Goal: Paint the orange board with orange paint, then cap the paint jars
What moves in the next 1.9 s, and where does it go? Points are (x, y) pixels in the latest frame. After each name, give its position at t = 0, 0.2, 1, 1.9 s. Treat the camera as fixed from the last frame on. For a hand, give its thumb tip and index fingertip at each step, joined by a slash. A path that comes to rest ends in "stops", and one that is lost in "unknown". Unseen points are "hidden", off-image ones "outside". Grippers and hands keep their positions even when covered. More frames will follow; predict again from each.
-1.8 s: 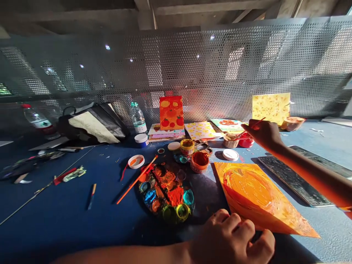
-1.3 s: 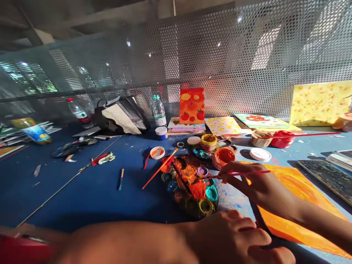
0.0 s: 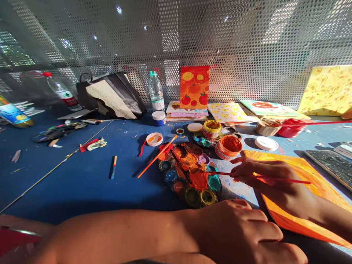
red paintbrush: (256, 177) (267, 184) (263, 172) (269, 182)
left hand: outside/(300, 258) (282, 258)/(297, 256) (290, 262)/(298, 254) (288, 263)/(294, 255)
right hand: (241, 175)/(235, 184) (246, 184)/(241, 193) (245, 173)/(240, 177) (253, 188)/(247, 195)

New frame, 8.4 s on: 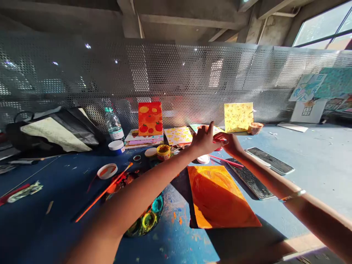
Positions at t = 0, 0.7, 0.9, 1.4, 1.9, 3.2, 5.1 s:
red paintbrush: (219, 141) (208, 149) (206, 150) (196, 153) (197, 153) (221, 135) hidden
left hand: (223, 140)/(213, 122) (216, 126)/(210, 130) (215, 128)/(209, 131) (214, 130)/(208, 132) (213, 131)/(207, 133) (141, 132)/(144, 125) (96, 159)/(100, 153)
right hand: (213, 136)/(210, 134) (215, 156)/(216, 153) (211, 153)/(213, 152) (196, 155)/(196, 150) (199, 147)/(201, 148) (211, 136)/(213, 142) unknown

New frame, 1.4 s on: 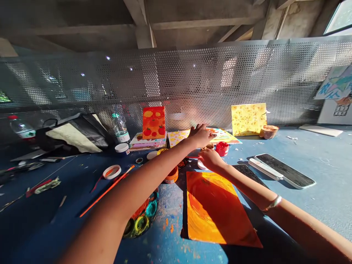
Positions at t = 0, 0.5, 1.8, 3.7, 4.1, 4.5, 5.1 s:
red paintbrush: (198, 158) (199, 158) (222, 140) hidden hidden hidden (238, 142)
orange paintbrush: (107, 191) (107, 191) (107, 191) (107, 191) (107, 191) (108, 189) (75, 176)
left hand: (215, 135)/(210, 137) (215, 136)/(209, 138) (136, 139)/(140, 131) (101, 161)/(105, 155) (106, 162)/(109, 159) (105, 192)/(102, 195) (88, 171)/(89, 173)
right hand: (197, 160)/(198, 155) (200, 152)/(203, 153) (212, 142)/(215, 147) unknown

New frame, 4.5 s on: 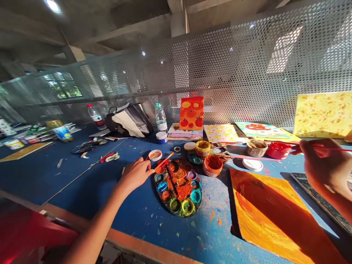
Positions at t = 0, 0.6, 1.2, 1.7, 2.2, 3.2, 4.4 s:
red paintbrush: (250, 158) (250, 158) (250, 158) (250, 158) (250, 158) hidden (261, 119)
red paintbrush: hidden (318, 139) (273, 126) (264, 130) (265, 130) (269, 129) (270, 129)
orange paintbrush: (158, 166) (150, 150) (267, 118) (271, 122) (269, 131) (274, 130) (276, 129)
left hand: (151, 168)/(149, 170) (145, 147)/(145, 150) (247, 118)/(249, 127) (257, 118)/(270, 117) (247, 124)/(266, 113) (252, 147)/(249, 141) (269, 124)/(262, 122)

